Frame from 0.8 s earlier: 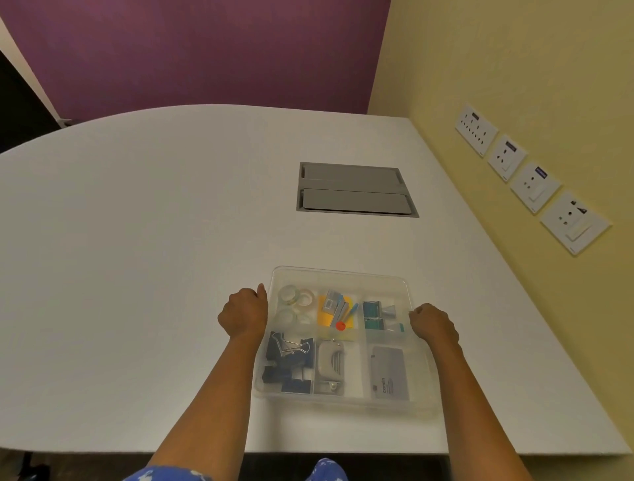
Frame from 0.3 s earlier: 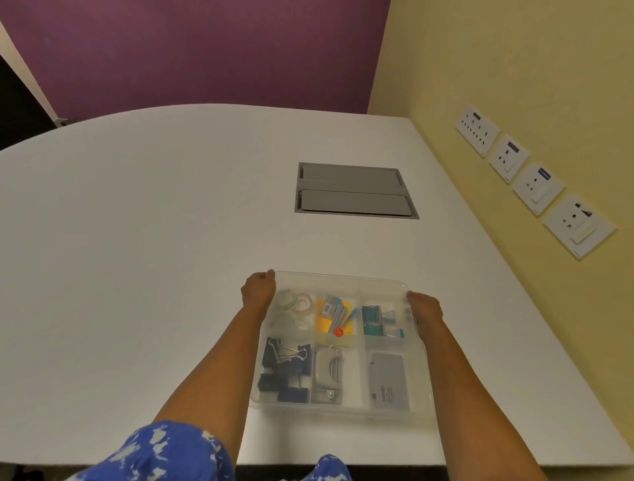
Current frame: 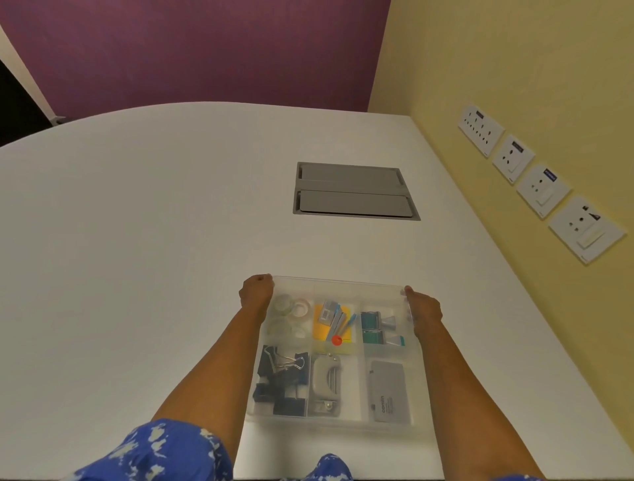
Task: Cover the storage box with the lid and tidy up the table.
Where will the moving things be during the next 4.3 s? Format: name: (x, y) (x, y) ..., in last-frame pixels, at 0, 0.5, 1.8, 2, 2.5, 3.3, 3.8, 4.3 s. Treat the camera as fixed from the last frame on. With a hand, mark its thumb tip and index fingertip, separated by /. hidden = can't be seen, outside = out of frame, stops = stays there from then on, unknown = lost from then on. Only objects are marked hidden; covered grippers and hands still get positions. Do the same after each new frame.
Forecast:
left hand: (267, 278)/(270, 283) (270, 277)/(276, 284) (257, 301)/(258, 305) (255, 318)/(258, 325) (251, 341)/(254, 352) (259, 346)/(250, 326) (325, 309)/(314, 281) (337, 309)/(321, 277)
right hand: (405, 287)/(407, 303) (399, 285)/(405, 303) (412, 309)/(407, 316) (415, 328)/(410, 338) (420, 353)/(414, 373) (414, 351)/(425, 336) (362, 308)/(372, 284) (350, 303)/(358, 280)

